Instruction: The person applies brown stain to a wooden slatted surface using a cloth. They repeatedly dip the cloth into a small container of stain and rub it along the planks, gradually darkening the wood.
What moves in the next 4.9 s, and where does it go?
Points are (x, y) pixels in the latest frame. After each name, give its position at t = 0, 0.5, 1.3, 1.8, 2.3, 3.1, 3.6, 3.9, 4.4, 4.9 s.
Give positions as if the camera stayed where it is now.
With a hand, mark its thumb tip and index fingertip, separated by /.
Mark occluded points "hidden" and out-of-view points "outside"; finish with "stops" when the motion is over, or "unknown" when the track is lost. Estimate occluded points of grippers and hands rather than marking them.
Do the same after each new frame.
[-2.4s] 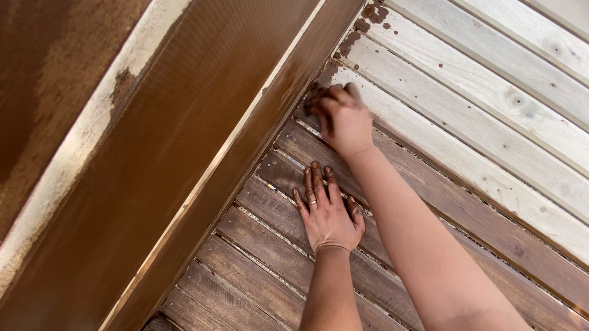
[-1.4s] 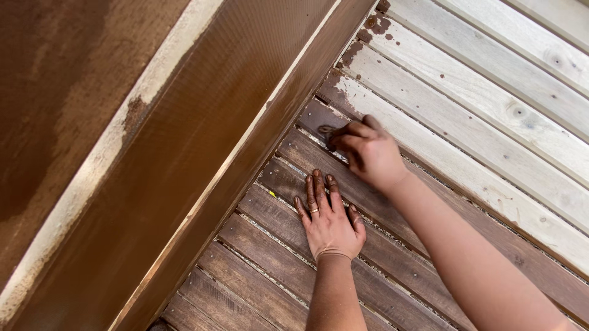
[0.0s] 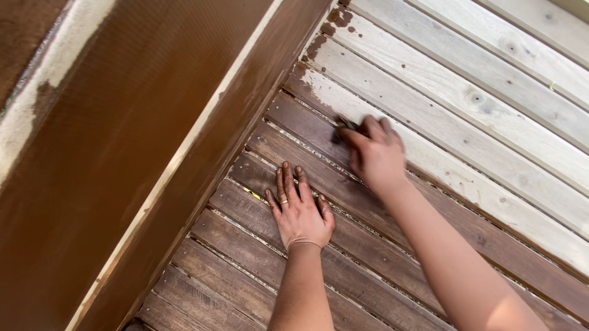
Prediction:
dark stain-soaked cloth: (343, 130) (345, 127) (273, 108) (493, 242) (335, 180) (349, 183) (322, 156) (434, 257) outside (394, 232)
left hand: (319, 198)/(295, 165) (318, 196)/(294, 164) (321, 200)/(296, 167) (317, 197)/(294, 166) (313, 192)/(290, 161) (315, 194)/(292, 163) (312, 190)/(290, 159) (309, 185)/(290, 157) (383, 284)/(367, 253) (381, 284)/(365, 253)
right hand: (357, 147)/(345, 131) (357, 140)/(348, 131) (295, 126)/(276, 112) (487, 250)/(486, 237) (347, 204)/(337, 188) (357, 204)/(344, 186) (325, 179)/(318, 166) (437, 280)/(432, 263) outside (394, 248)/(393, 240)

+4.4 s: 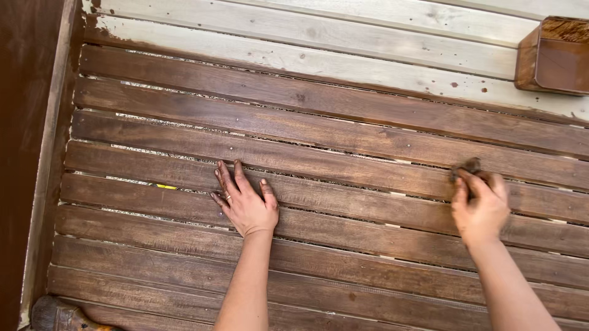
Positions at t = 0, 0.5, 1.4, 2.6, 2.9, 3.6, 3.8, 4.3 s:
dark stain-soaked cloth: (467, 174) (253, 133) (209, 124) (502, 177) (487, 178) (498, 176) (538, 188) (421, 194)
rectangular plastic stain container: (555, 57) (555, 57) (555, 57) (555, 57) (546, 55) (517, 94) (499, 130) (434, 203)
left hand: (262, 181)/(235, 160) (260, 181)/(235, 161) (264, 186)/(237, 166) (413, 141)/(405, 114) (513, 65)/(477, 69) (460, 111)/(449, 117) (440, 141)/(429, 147) (378, 202)/(365, 205)
right hand: (460, 184)/(461, 179) (260, 147)/(257, 141) (225, 142)/(217, 134) (501, 188)/(506, 185) (477, 200)/(492, 182) (489, 194)/(500, 179) (534, 195)/(545, 184) (429, 202)/(432, 180)

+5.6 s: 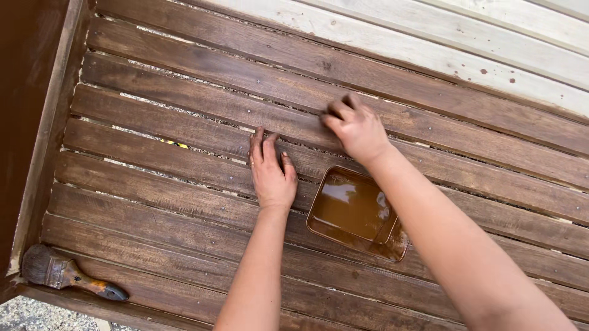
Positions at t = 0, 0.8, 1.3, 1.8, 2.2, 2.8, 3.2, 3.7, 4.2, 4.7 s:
dark stain-soaked cloth: (331, 118) (311, 88) (405, 98) (413, 120) (326, 84) (312, 87) (335, 99) (368, 110) (427, 145) (497, 186)
left hand: (283, 157)/(277, 137) (290, 162)/(283, 139) (292, 166)/(286, 142) (293, 166)/(287, 143) (293, 165)/(285, 142) (295, 167)/(288, 144) (292, 166)/(284, 142) (290, 165)/(283, 143) (280, 158)/(275, 140) (289, 198)/(279, 189)
right hand: (339, 126)/(329, 118) (319, 104)/(305, 95) (403, 114)/(392, 95) (422, 143)/(415, 117) (346, 111)/(340, 89) (323, 107)/(316, 80) (340, 114)/(333, 95) (368, 129)/(366, 98) (427, 174)/(421, 138) (431, 190)/(452, 164)

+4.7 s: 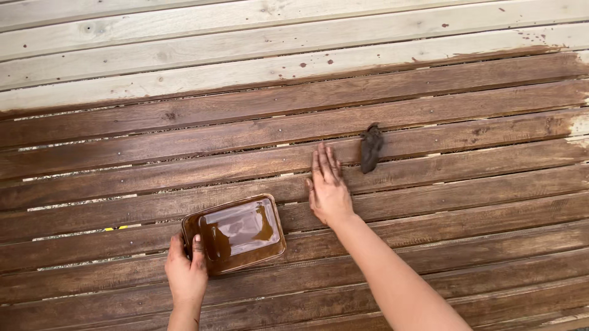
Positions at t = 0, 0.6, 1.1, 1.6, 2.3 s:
dark stain-soaked cloth: (371, 148) (318, 146) (460, 136) (375, 196) (457, 164)
rectangular plastic stain container: (234, 234) (270, 226) (290, 222) (356, 207) (461, 188)
left hand: (197, 235)/(189, 230) (217, 242)/(210, 234) (232, 242)/(223, 234) (285, 228)/(274, 216) (377, 198)/(364, 185)
right hand: (323, 174)/(329, 144) (326, 163)/(311, 135) (462, 159)/(459, 125) (384, 208)/(379, 183) (484, 174)/(478, 161)

